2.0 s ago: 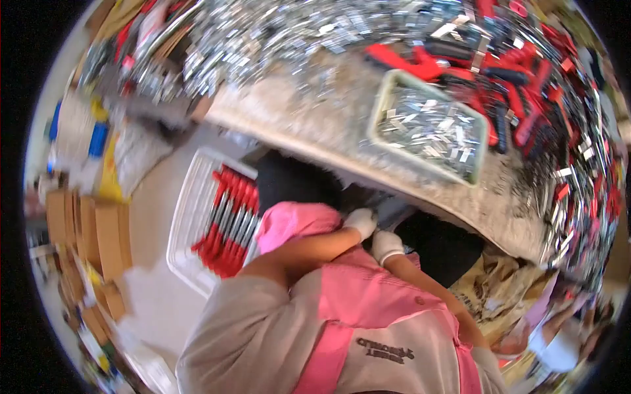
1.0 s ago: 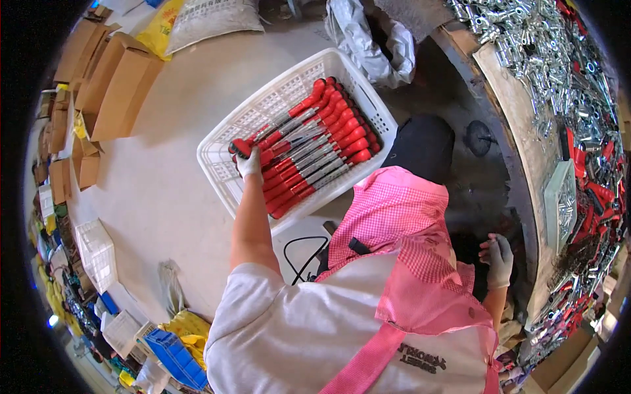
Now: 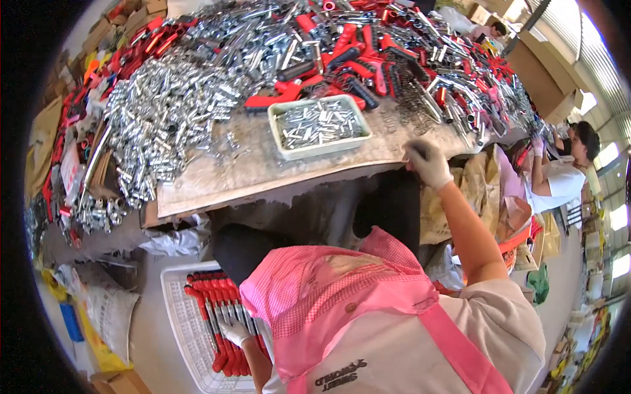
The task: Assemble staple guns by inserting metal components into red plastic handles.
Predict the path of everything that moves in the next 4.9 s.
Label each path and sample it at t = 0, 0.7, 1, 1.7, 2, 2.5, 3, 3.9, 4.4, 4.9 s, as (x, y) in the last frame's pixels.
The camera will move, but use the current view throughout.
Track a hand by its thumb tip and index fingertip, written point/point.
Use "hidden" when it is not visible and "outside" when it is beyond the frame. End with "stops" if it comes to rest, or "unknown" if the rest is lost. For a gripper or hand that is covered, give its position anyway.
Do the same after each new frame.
assembled red-handled staple gun: (216, 323) hidden hidden hidden hidden (213, 338) stops
long stepped steel rod: hidden (427, 103) (429, 124) (417, 132) (390, 126) (369, 169) (389, 165) hidden hidden hidden
steel firing-pin cylinder: hidden hidden hidden (233, 60) (291, 117) (329, 170) (318, 183) (309, 199) (267, 217) (286, 189)
short silver coil spring: hidden hidden hidden hidden hidden hidden hidden (331, 175) (255, 177) (294, 165)
slotted steel barrel tube: hidden hidden hidden hidden hidden hidden hidden hidden (272, 57) (328, 100)
left hand: (228, 317)/(217, 314) (248, 162)/(250, 151) (208, 93)/(206, 84) (243, 65)/(236, 61) (284, 112)/(281, 104) (308, 170)/(320, 161) (321, 179)/(324, 165) (315, 197)/(311, 182) (257, 207)/(260, 196) (277, 185)/(284, 182)
right hand: (407, 151)/(405, 149) (428, 110)/(429, 104) (436, 117)/(436, 109) (419, 128)/(417, 124) (392, 128)/(399, 120) (366, 177)/(368, 152) (376, 164)/(373, 137) (353, 167)/(332, 164) (283, 55)/(269, 54) (346, 98)/(331, 85)

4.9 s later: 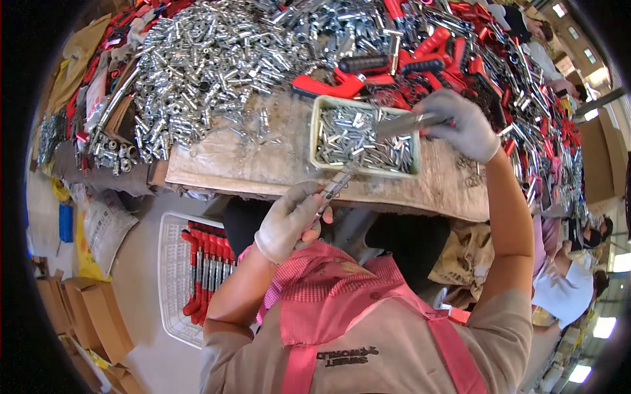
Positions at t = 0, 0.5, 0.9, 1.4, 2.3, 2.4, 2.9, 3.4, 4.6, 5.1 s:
long stepped steel rod: hidden hidden hidden hidden hidden hidden hidden hidden (496, 139) (467, 217)
steel firing-pin cylinder: (322, 202) (333, 247) hidden hidden hidden hidden hidden hidden hidden hidden
slotted steel barrel tube: (409, 123) (374, 229) (367, 247) (360, 234) (344, 218) (345, 221) (352, 226) (339, 225) (419, 210) (421, 211)
small steel pin: hidden hidden hidden hidden (363, 213) (364, 218) (373, 224) (433, 162) hidden hidden
left hand: (315, 195)/(324, 192) (341, 236)/(350, 228) (358, 242)/(368, 234) (350, 234)/(359, 232) (337, 223)/(345, 212) (345, 233)/(345, 211) (348, 241)/(346, 211) (327, 221)/(339, 225) (413, 224)/(406, 218) (415, 226)/(414, 225)
right hand: (429, 130)/(419, 107) (400, 207)/(384, 205) (385, 210)/(373, 223) (388, 184)/(380, 182) (380, 218)/(376, 209) (381, 222)/(379, 216) (385, 233)/(386, 226) (433, 172)/(435, 165) (496, 149)/(502, 141) (488, 234)/(462, 205)

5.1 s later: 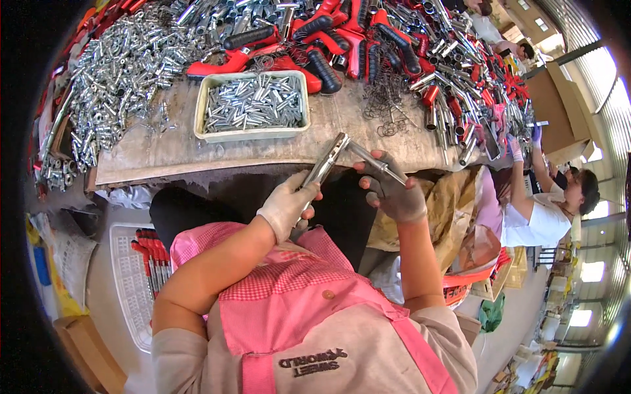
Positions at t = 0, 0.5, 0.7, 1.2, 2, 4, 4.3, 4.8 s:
long stepped steel rod: (377, 164) (410, 176) (383, 142) (373, 147) (404, 127) stops
slotted steel barrel tube: (323, 167) (325, 170) (320, 172) (322, 170) (388, 152) (223, 193) (224, 189) (227, 188)
small steel pin: hidden hidden hidden hidden hidden (278, 102) (231, 172) (233, 191)
left hand: (317, 184)/(320, 184) (316, 190)/(318, 188) (316, 191)/(317, 187) (313, 189)/(316, 189) (280, 210)/(286, 196) (211, 187)/(228, 194) (213, 186)/(228, 184) (226, 205)/(226, 178)
right hand: (406, 177)/(371, 153) (378, 167)/(378, 142) (375, 163)/(373, 135) (380, 156)/(378, 132) (412, 143)/(411, 137) (286, 108)/(283, 102) (249, 170)/(239, 165) (236, 196)/(235, 175)

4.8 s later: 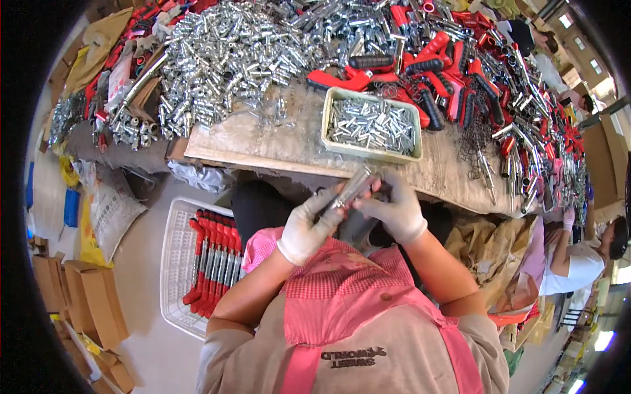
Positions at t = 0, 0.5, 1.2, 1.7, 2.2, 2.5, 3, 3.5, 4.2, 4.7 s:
slotted steel barrel tube: (345, 196) (288, 203) (275, 169) (268, 176) (264, 176) (266, 174) (348, 182) (337, 204) (322, 233) (315, 227)
red sleeve with white lettering: hidden hidden hidden hidden hidden (517, 98) (450, 130) (366, 207) (330, 195) (320, 185)
left hand: (340, 211)/(341, 186) (284, 190)/(298, 188) (267, 157)/(278, 158) (255, 159)/(271, 161) (248, 155)/(266, 158) (251, 155)/(268, 154) (352, 193)/(349, 177) (359, 228)/(357, 182) (347, 212)/(341, 203) (339, 200)/(329, 197)
right hand: (357, 206)/(357, 186) (373, 80)/(371, 76) (396, 24)/(404, 14) (393, 62)/(391, 55) (505, 99)/(504, 94) (511, 100)/(514, 101) (465, 122)/(457, 119) (380, 203)/(372, 188) (514, 166)/(515, 165) (399, 115)/(397, 96)

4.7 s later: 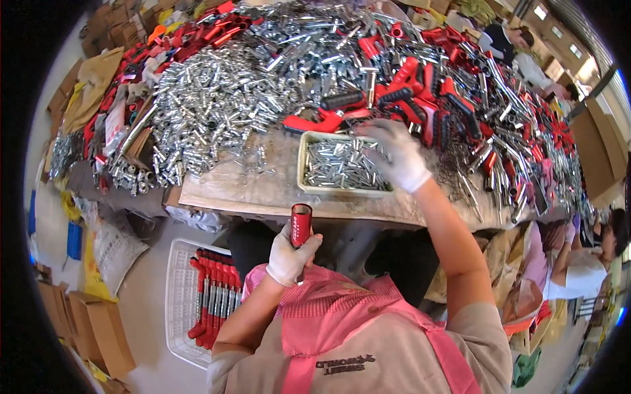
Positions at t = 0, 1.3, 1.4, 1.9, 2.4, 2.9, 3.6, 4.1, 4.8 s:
slotted steel barrel tube: (300, 264) hidden hidden hidden hidden hidden hidden (270, 239) (321, 310)
red sleeve with white lettering: (301, 226) (305, 220) (317, 226) (341, 241) (328, 239) (338, 286) (344, 303) (332, 259) (346, 306)
long dark coil spring: hidden (320, 191) (337, 207) (362, 231) (346, 216) hidden hidden hidden hidden
red and black pistol handle: (403, 136) (403, 136) (403, 136) (403, 136) (411, 126) (386, 272) (386, 294) (372, 291) (388, 301)
left hand: (320, 238)/(311, 235) (315, 236)/(305, 219) (325, 240)/(315, 219) (348, 258)/(343, 239) (340, 252)/(330, 232) (344, 303)/(346, 281) (345, 320)/(355, 298) (311, 236)/(322, 238) (346, 327)/(358, 313)
right hand: (370, 151)/(366, 133) (344, 197)/(329, 185) (359, 207)/(341, 200) (369, 232)/(363, 226) (408, 140)/(419, 125) (392, 288)/(384, 270) (385, 294)/(373, 285) (382, 267)/(360, 288) (388, 295)/(378, 289)

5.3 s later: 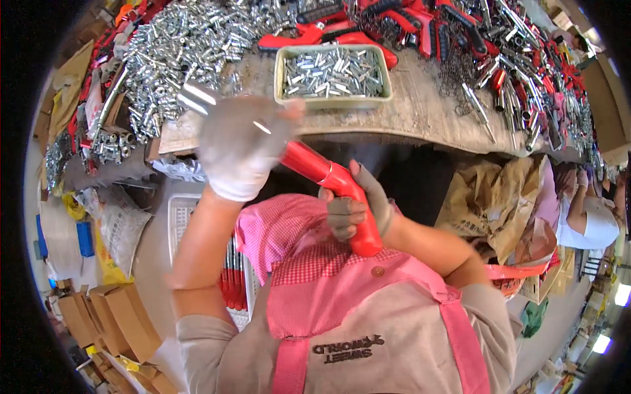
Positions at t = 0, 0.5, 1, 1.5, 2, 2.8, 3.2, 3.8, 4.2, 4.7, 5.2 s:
slotted steel barrel tube: (237, 123) (212, 136) (185, 157) (173, 167) (216, 171) (299, 163) (334, 151) (286, 136) (239, 124) (254, 141) (248, 131)
red sleeve with white lettering: (305, 162) (284, 163) (246, 176) (204, 171) (219, 215) hidden hidden hidden (242, 157) hidden hidden
red and black pistol handle: (355, 204) (337, 188) (304, 207) (254, 188) (221, 237) (232, 180) (252, 178) (228, 182) hidden hidden hidden
steel nozzle tip: hidden hidden hidden hidden (231, 73) (330, 123) (368, 122) (302, 99) (238, 92) (264, 115) (251, 101)
left hand: (277, 120)/(290, 113) (194, 103)/(222, 87) (168, 142)/(182, 150) (163, 162)/(174, 156) (208, 183)/(226, 161) (294, 176)/(302, 167) (329, 165)/(332, 142) (279, 150)/(286, 136) (236, 127)/(252, 118) (250, 149)/(261, 147) (245, 140)/(256, 132)
right hand: (355, 161)/(336, 196) (325, 199)/(315, 182) (293, 200)/(274, 181) (228, 148)/(220, 130) (231, 76)/(224, 58) (326, 137)/(326, 114) (362, 135)/(363, 111) (296, 73)/(302, 87) (245, 9)/outside outside outside

